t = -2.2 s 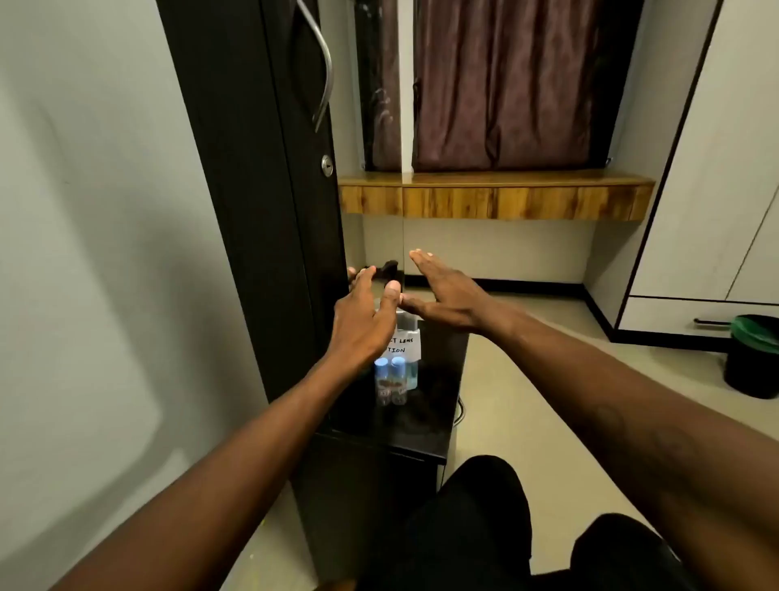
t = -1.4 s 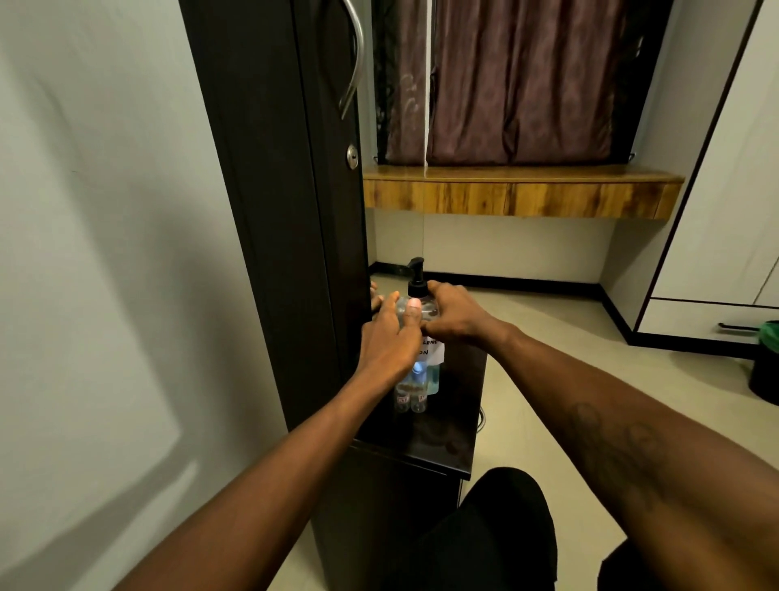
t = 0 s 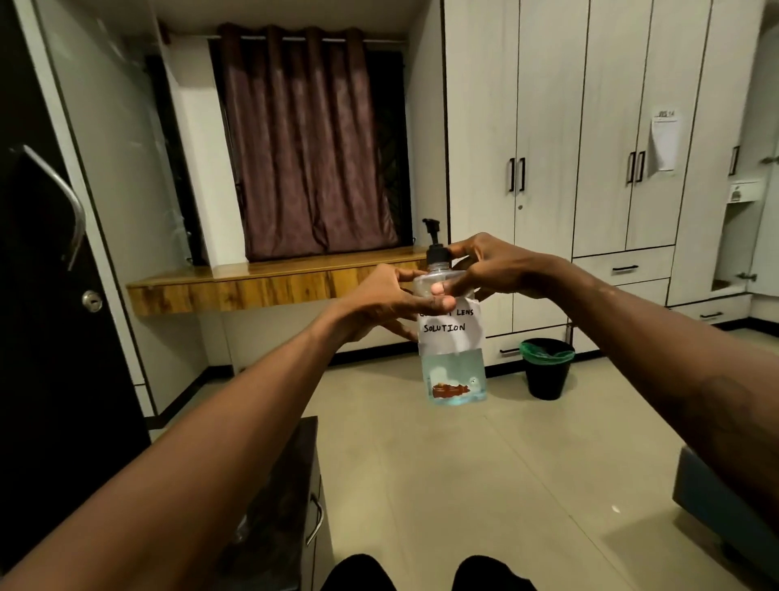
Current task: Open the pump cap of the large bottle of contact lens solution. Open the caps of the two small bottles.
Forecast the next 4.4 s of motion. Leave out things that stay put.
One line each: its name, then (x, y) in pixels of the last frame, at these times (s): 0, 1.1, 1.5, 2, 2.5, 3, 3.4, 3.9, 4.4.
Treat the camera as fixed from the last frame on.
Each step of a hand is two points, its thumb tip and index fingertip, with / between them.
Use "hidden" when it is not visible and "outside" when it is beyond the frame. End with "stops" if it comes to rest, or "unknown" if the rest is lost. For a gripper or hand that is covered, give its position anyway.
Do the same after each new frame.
large clear labeled solution bottle: (450, 338) (442, 344) (417, 344) (393, 350) (354, 364) (280, 390) (251, 410) (221, 436) (209, 447)
black pump cap with tube: (437, 247) (438, 241) (417, 240) (392, 246) (366, 263) (338, 230) (343, 253) (312, 403) (281, 473)
left hand: (448, 307)/(439, 286) (443, 319)/(438, 294) (425, 320)/(420, 285) (403, 326)/(399, 297) (369, 343)/(368, 311) (309, 368)/(307, 341) (280, 393)/(273, 364) (252, 426)/(247, 402) (249, 431)/(236, 406)
right hand: (442, 288)/(433, 271) (424, 262)/(440, 262) (399, 264)/(416, 240) (376, 266)/(397, 229) (343, 287)/(351, 258) (330, 243)/(332, 209) (349, 245)/(359, 226) (305, 406)/(314, 404) (276, 473)/(297, 465)

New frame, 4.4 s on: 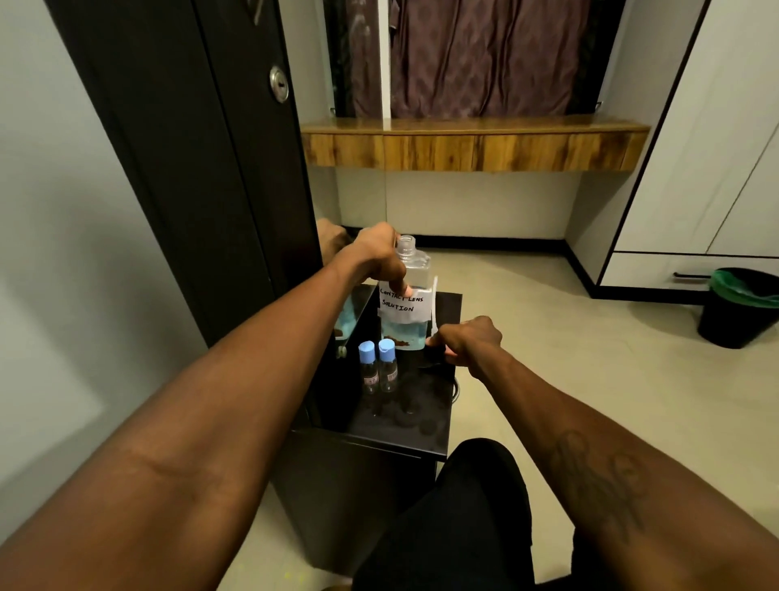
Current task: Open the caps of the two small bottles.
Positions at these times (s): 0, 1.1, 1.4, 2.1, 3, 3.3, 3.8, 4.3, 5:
large clear labeled solution bottle: (407, 301) (389, 311) stops
small clear bottle: (388, 375) (387, 376) (394, 367) (469, 256) (455, 296) (440, 327) (414, 390) (415, 398) (415, 398)
small blue cap: (387, 350) (387, 347) (395, 337) (475, 219) (471, 259) (467, 266) (437, 392) (430, 393) (430, 393)
left hand: (410, 293)/(395, 263) (382, 378)/(365, 320) (389, 373)/(369, 323) (493, 290)/(465, 249) (467, 316)/(465, 281) (446, 351)/(440, 315) (428, 413)/(414, 384) (404, 411)/(386, 388) (385, 381)/(357, 352)
right hand: (426, 341)/(447, 339) (384, 365)/(390, 341) (389, 352)/(399, 345) (466, 227)/(477, 235) (486, 266)/(455, 266) (474, 279)/(450, 270) (442, 399)/(437, 389) (447, 371)/(439, 353) (371, 342)/(361, 333)

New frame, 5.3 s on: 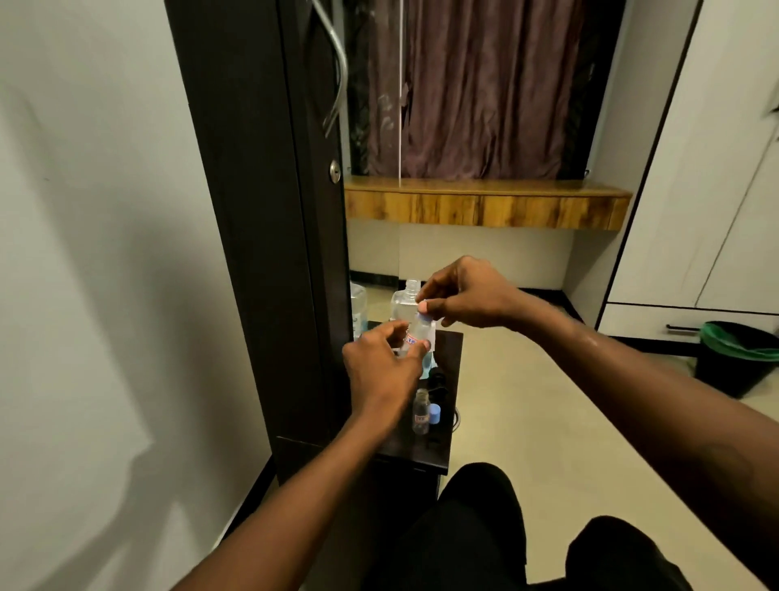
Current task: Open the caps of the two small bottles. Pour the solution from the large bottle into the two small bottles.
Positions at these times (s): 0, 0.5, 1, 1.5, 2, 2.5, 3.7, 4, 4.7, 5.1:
large clear labeled solution bottle: (411, 319) (411, 319) (411, 319) (411, 319) (411, 319) (411, 319) (411, 319) (411, 319) (409, 313) (436, 256)
small clear bottle: (415, 336) (481, 298) (473, 304) (460, 308) (424, 333) (379, 395) (386, 398) stops
small blue cap: (425, 313) (486, 276) (479, 282) (472, 281) (440, 288) (397, 359) (395, 386) stops
left hand: (433, 337)/(407, 312) (488, 298)/(463, 270) (480, 305)/(464, 281) (464, 312)/(450, 284) (430, 333)/(411, 309) (393, 403)/(380, 384) (402, 348)/(375, 323) (409, 307)/(387, 290) (393, 309)/(399, 319) (406, 263)/(412, 249)
right hand: (426, 302)/(424, 301) (479, 265)/(484, 269) (467, 268)/(466, 264) (455, 265)/(463, 270) (446, 293)/(433, 282) (402, 363)/(396, 351) (410, 331)/(412, 323) (428, 301)/(443, 282) (407, 322)/(414, 300) (430, 256)/(434, 236)

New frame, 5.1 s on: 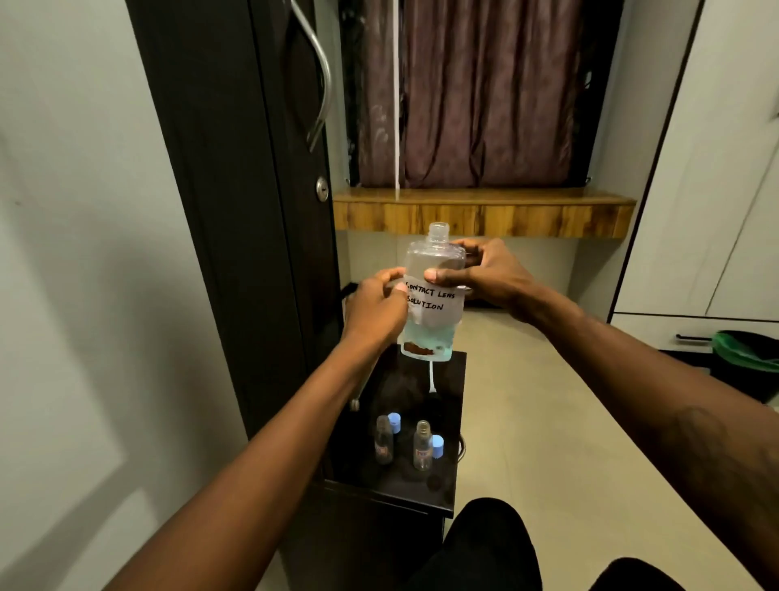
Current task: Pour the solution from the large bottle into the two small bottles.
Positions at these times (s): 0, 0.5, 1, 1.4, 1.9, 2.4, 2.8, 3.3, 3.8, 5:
large clear labeled solution bottle: (432, 299) (519, 311) (575, 353) (590, 376) (588, 388) (613, 390) (620, 363) (594, 347) (588, 349) (578, 350)
small clear bottle: (422, 446) (422, 446) (422, 446) (422, 446) (419, 436) (470, 356) (501, 348) (505, 353) (506, 359) (502, 364)
left hand: (403, 285)/(410, 268) (478, 307)/(479, 284) (521, 343)/(518, 319) (438, 426)/(421, 404) (448, 450)/(429, 439) (488, 360)/(474, 343) (530, 359)/(510, 331) (533, 365)/(514, 333) (533, 370)/(514, 341) (525, 375)/(502, 344)
right hand: (429, 277)/(434, 254) (515, 266)/(512, 249) (554, 322)/(559, 287) (565, 343)/(570, 311) (566, 357)/(570, 318) (553, 375)/(574, 299) (559, 382)/(568, 296) (563, 379)/(558, 293) (567, 383)/(551, 293) (569, 373)/(539, 290)

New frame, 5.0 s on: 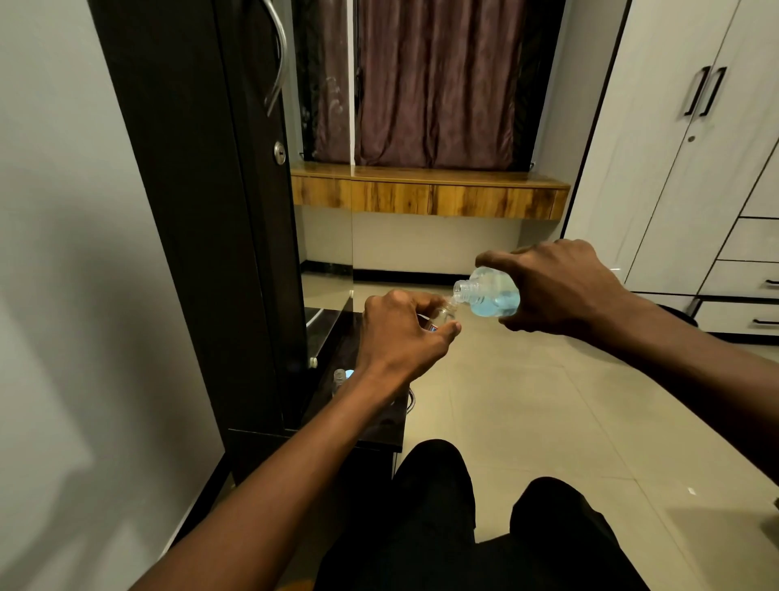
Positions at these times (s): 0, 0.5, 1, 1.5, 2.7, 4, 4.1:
large clear labeled solution bottle: (498, 294) (494, 293) (492, 293) (490, 292) (468, 345) (473, 349) (477, 343)
small clear bottle: (443, 316) (439, 316) (437, 316) (434, 315) (371, 393) (371, 400) (371, 400)
small clear bottle: (338, 381) (338, 381) (338, 381) (338, 381) (338, 381) (351, 346) (367, 333)
left hand: (459, 320)/(441, 296) (456, 319)/(439, 296) (453, 321)/(437, 298) (453, 317)/(438, 295) (388, 397)/(372, 379) (363, 350)/(347, 328) (383, 337)/(366, 311)
right hand: (493, 316)/(472, 248) (491, 316)/(468, 248) (491, 315)/(466, 248) (479, 325)/(470, 253) (441, 328)/(464, 290) (438, 343)/(459, 285) (441, 345)/(460, 282)

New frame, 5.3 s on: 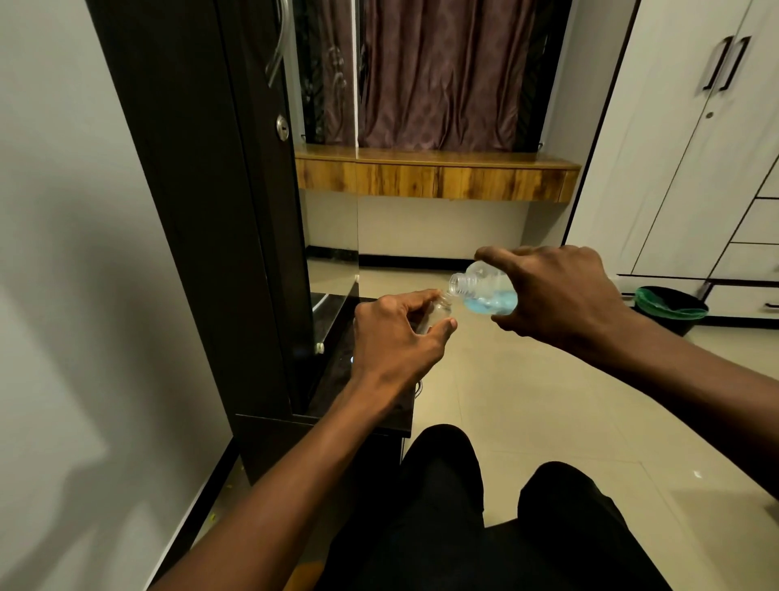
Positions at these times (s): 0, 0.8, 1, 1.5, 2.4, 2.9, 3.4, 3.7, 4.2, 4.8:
large clear labeled solution bottle: (494, 289) (493, 288) (492, 287) (490, 287) (487, 289) (487, 288) (486, 287) (484, 286) (483, 285) (484, 320)
small clear bottle: (435, 314) (436, 316) (434, 315) (432, 315) (430, 316) (429, 317) (429, 315) (427, 315) (426, 314) (387, 330)
left hand: (455, 317)/(435, 286) (455, 317)/(434, 286) (455, 317)/(434, 285) (453, 316)/(432, 285) (451, 317)/(430, 288) (452, 318)/(432, 289) (450, 316)/(431, 287) (449, 316)/(431, 286) (448, 314)/(431, 289) (400, 338)/(385, 310)
right hand: (498, 312)/(477, 242) (503, 310)/(475, 241) (500, 307)/(474, 238) (498, 305)/(471, 234) (494, 304)/(466, 238) (494, 307)/(465, 239) (493, 303)/(465, 237) (493, 303)/(463, 237) (488, 307)/(462, 238) (451, 307)/(478, 255)

